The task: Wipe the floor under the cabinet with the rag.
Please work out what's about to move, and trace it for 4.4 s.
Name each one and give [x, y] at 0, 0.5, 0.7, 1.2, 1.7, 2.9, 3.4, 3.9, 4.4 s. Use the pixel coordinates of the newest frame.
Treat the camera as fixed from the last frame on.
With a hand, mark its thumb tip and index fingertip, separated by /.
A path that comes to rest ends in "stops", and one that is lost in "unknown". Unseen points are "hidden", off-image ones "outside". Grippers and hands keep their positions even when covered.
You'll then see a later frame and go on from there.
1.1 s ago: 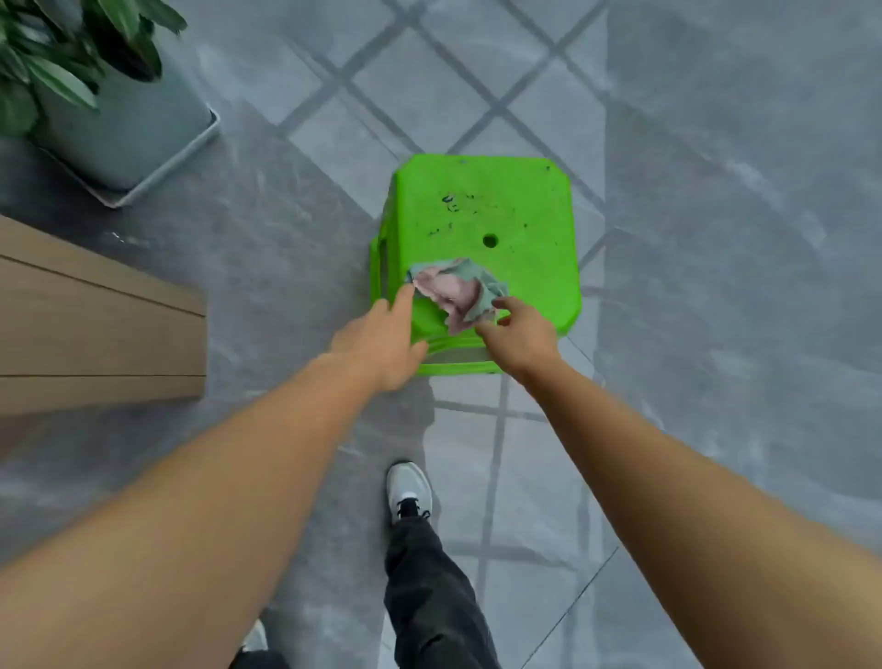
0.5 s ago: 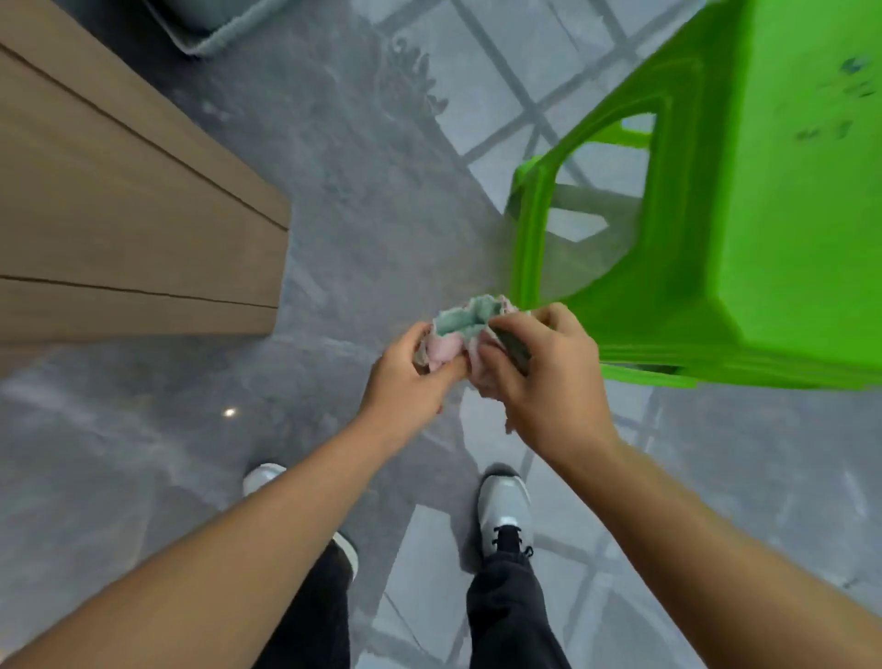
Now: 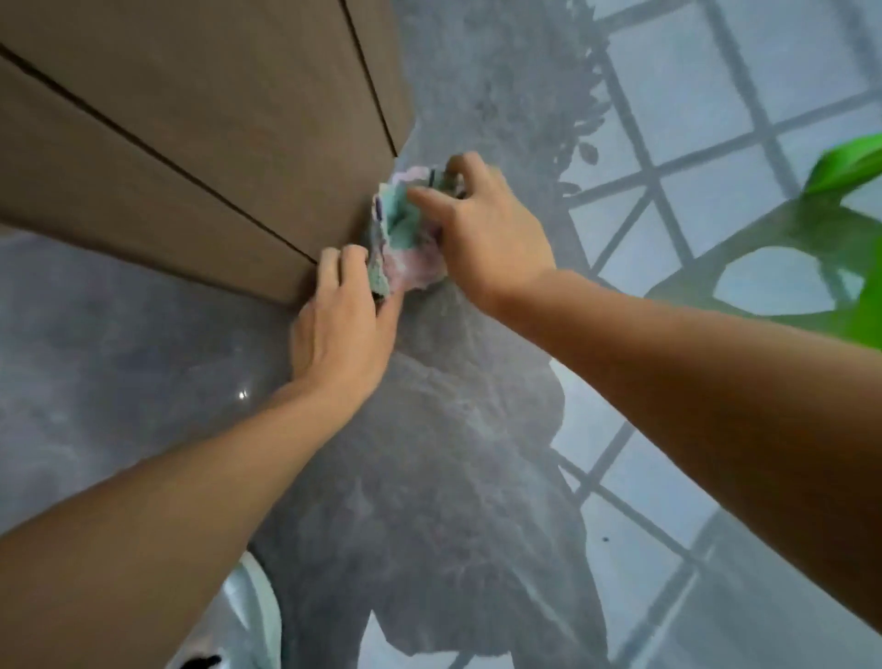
green and pink rag: [408, 232] [404, 202] [402, 209] [454, 130] [483, 94] [341, 317] [332, 351] [46, 264] [143, 316]
left hand: [397, 288]/[366, 272] [363, 432]/[239, 381] [362, 437]/[240, 379] [365, 443]/[240, 380] [371, 440]/[235, 381] [364, 437]/[231, 380] [253, 489]/[119, 472] [243, 489]/[127, 475] [271, 484]/[120, 480]
right hand: [439, 223]/[419, 186] [430, 268]/[390, 221] [384, 308]/[375, 232] [403, 211]/[431, 135] [463, 190]/[486, 130] [353, 425]/[330, 334] [365, 478]/[331, 373] [58, 330]/[56, 263] [151, 378]/[130, 313]

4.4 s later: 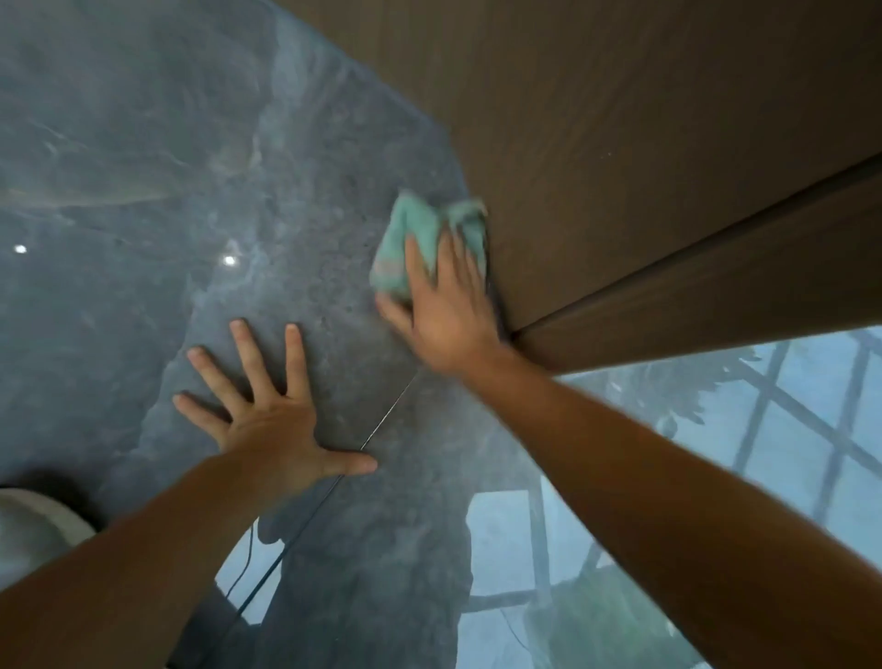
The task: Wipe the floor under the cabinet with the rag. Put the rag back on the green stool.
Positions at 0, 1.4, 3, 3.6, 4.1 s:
green and pink rag: [429, 246] [421, 373] [776, 463] [473, 445] [504, 428]
left hand: [391, 462]/[278, 321] [393, 463]/[282, 320] [346, 455]/[281, 318] [391, 475]/[302, 331] [493, 441]/[478, 455]
right hand: [384, 285]/[416, 230] [370, 447]/[370, 367] [701, 420]/[765, 434] [544, 476]/[534, 455] [508, 474]/[535, 490]

